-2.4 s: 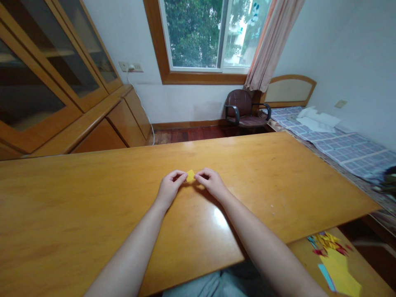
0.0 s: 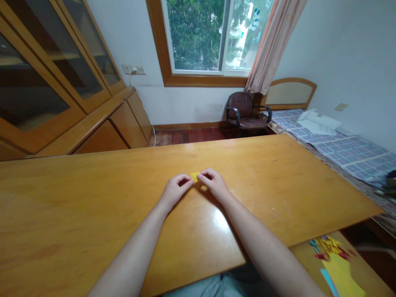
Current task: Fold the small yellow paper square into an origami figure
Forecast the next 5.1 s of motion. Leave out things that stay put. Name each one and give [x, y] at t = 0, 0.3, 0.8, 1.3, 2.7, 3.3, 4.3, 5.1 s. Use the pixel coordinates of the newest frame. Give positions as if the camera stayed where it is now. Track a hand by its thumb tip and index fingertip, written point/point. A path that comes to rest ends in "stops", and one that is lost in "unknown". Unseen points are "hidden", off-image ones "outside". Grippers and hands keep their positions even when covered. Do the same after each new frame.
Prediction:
left hand: [193, 182]/[192, 184] [193, 181]/[191, 183] [193, 181]/[191, 184] [191, 178]/[189, 181] [186, 174]/[188, 176] [189, 175]/[189, 175] stops

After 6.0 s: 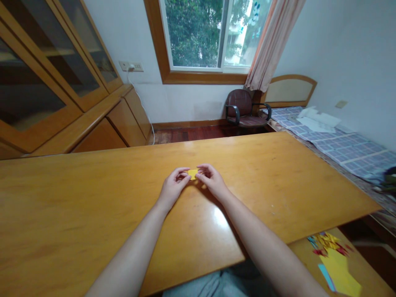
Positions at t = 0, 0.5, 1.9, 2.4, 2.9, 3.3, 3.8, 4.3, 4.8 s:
left hand: [190, 177]/[189, 170] [191, 179]/[191, 173] [191, 177]/[191, 174] [192, 179]/[192, 174] [194, 181]/[194, 180] [195, 181]/[194, 186] [193, 180]/[193, 183] [190, 176]/[189, 175] [189, 176]/[190, 173]
right hand: [197, 176]/[198, 169] [197, 176]/[198, 169] [196, 176]/[195, 171] [195, 177]/[196, 179] [197, 175]/[196, 177] [197, 175]/[198, 178] [198, 173]/[199, 176] [199, 173]/[198, 174] [198, 175]/[197, 172]

